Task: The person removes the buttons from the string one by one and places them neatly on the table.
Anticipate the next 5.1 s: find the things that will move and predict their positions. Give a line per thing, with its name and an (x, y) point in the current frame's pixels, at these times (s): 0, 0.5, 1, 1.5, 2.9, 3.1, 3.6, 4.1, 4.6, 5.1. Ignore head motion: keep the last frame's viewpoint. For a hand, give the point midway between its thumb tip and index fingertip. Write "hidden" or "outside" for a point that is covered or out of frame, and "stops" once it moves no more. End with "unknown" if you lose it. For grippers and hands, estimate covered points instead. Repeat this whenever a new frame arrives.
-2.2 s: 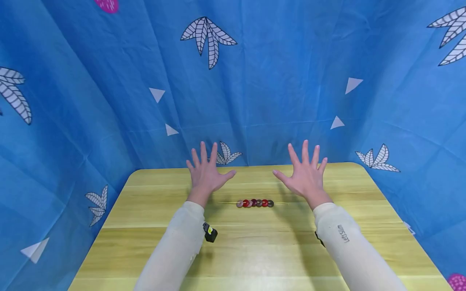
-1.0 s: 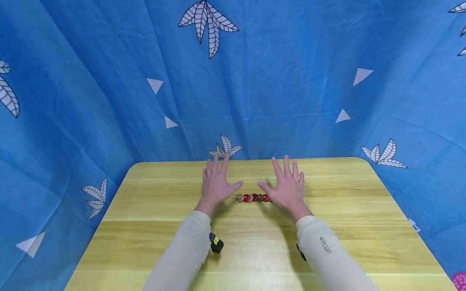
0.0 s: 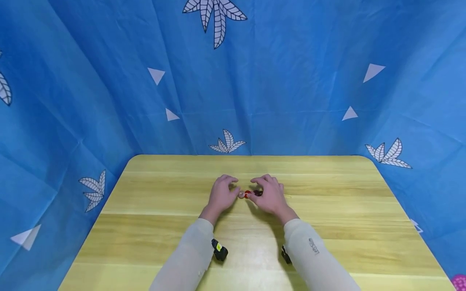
left hand: (240, 183) (242, 190) (241, 193) (240, 192) (248, 190) (249, 190) (250, 191) (248, 192) (246, 192) (244, 192)

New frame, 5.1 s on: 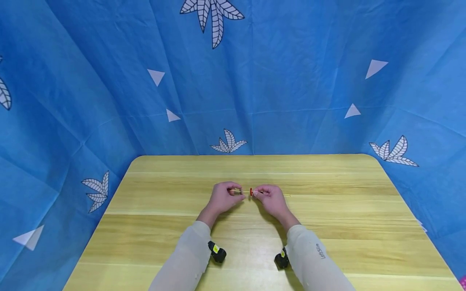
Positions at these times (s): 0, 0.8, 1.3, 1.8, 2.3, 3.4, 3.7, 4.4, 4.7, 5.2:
pale pink button: (242, 192) (234, 191) (230, 190) (224, 190) (217, 191) (212, 193) stops
left hand: (245, 192) (238, 191) (234, 190) (229, 191) (222, 191) (217, 194) stops

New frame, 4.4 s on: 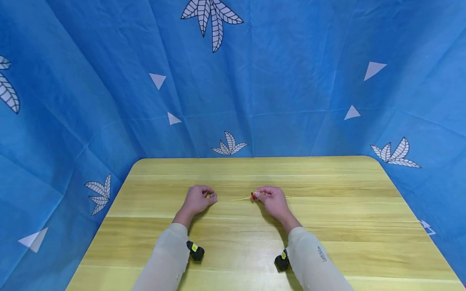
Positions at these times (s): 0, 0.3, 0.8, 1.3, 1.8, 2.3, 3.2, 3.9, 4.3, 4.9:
left hand: (218, 195) (218, 195) (218, 194) (226, 189) (239, 188) (246, 191) (251, 198) (248, 194) (246, 193) (252, 194)

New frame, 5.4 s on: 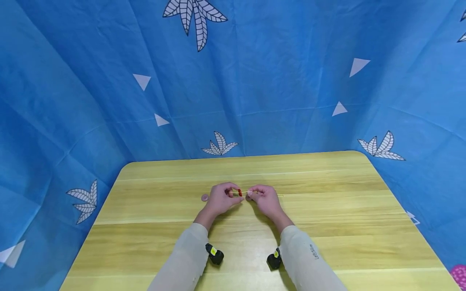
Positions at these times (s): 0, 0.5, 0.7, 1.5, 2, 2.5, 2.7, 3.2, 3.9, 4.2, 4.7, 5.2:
red button: (240, 192) (238, 193) (235, 193) (224, 191) (218, 190) (209, 189) (206, 189) (198, 192) (191, 196) stops
left hand: (244, 194) (241, 193) (238, 193) (228, 192) (222, 192) (213, 191) (210, 191) (204, 194) (196, 198) stops

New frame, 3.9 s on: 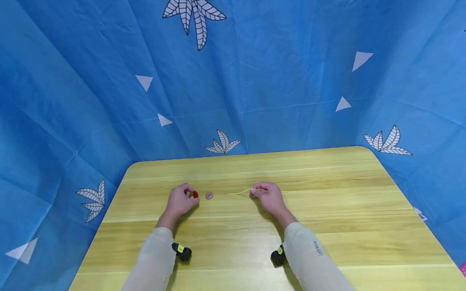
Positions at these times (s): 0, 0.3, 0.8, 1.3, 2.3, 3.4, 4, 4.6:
left hand: (200, 196) (200, 196) (201, 197) (201, 196) (200, 192) (220, 180) (237, 180) (247, 186)

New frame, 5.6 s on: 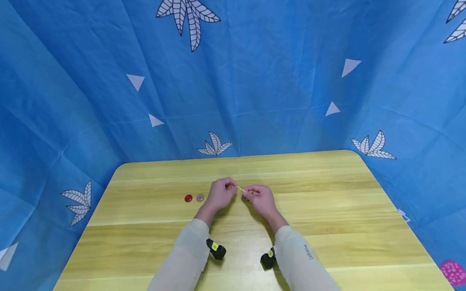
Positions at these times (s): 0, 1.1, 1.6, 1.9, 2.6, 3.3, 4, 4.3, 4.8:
pale pink button: (244, 196) (240, 194) (238, 195) (239, 193) (240, 193) (238, 192) (238, 192) (238, 192) (234, 191)
left hand: (239, 187) (237, 181) (236, 180) (232, 181) (232, 188) (234, 191) (238, 190) stops

